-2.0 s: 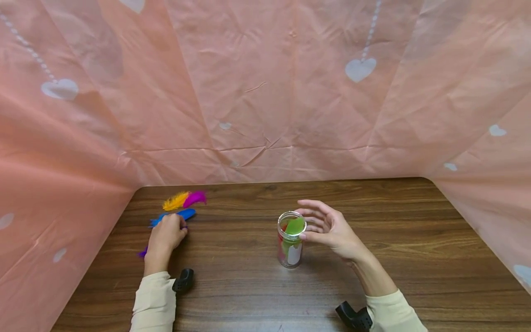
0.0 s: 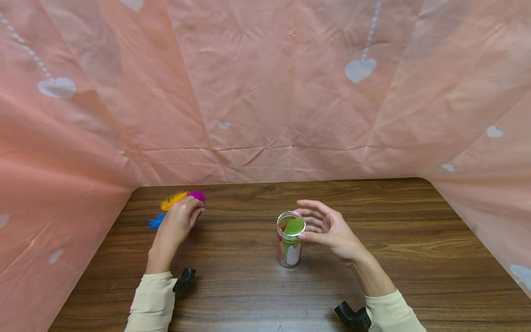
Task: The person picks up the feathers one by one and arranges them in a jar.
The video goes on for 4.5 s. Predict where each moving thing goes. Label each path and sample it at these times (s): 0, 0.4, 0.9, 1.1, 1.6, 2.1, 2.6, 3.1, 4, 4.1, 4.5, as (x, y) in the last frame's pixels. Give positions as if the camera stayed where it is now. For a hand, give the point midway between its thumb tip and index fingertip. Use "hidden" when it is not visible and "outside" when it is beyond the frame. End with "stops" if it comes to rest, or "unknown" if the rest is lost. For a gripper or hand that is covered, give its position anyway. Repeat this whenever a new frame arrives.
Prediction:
purple feather: hidden (208, 212) (221, 205) (227, 205) (235, 198) (240, 198) (243, 197) (246, 195) (254, 200) (257, 202) (267, 207)
left hand: (208, 209) (211, 205) (217, 200) (219, 197) (222, 191) (226, 190) (227, 188) (228, 188) (237, 193) (240, 194) (251, 197)

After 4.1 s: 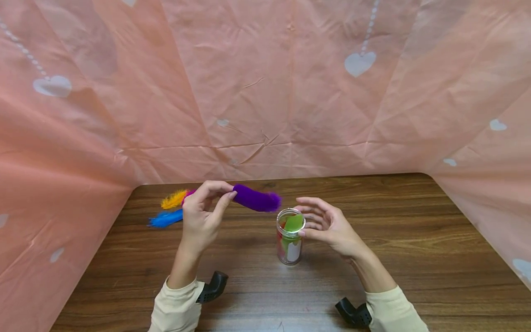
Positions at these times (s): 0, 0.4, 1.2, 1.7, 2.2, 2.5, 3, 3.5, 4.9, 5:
purple feather: (256, 199) (267, 204) (277, 210) (285, 216) stops
left hand: (239, 191) (250, 194) (269, 195) (286, 205) (293, 210) (287, 207) (274, 202) (259, 198) (226, 195) (224, 196)

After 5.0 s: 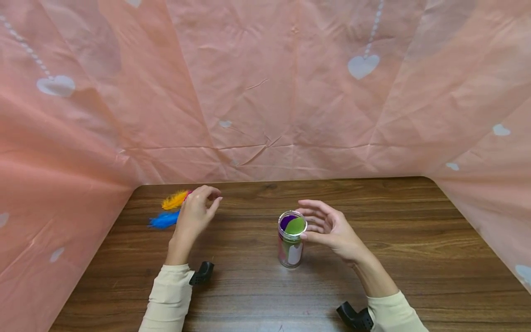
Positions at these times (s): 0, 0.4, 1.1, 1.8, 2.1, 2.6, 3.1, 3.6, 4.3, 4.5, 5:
blue feather: (167, 219) (167, 219) (167, 219) (167, 219) (167, 219) (167, 219) (167, 219) (184, 207) (190, 211) stops
left hand: (225, 197) (217, 198) (208, 199) (196, 201) (194, 204) (193, 209) stops

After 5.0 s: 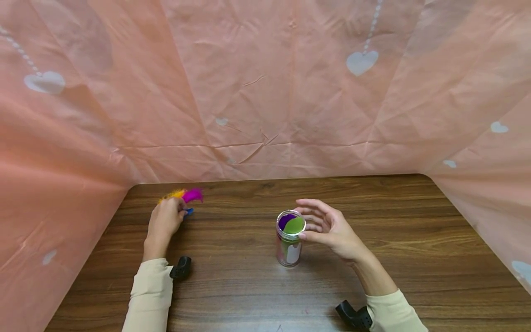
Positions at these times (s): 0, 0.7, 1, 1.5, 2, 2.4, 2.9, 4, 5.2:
blue feather: (188, 212) (184, 209) (177, 219) (185, 211) (195, 210) (198, 210) (202, 212) (219, 206) (242, 203)
left hand: (189, 211) (184, 209) (185, 202) (189, 194) (195, 192) (197, 191) (201, 192) (220, 187) (240, 186)

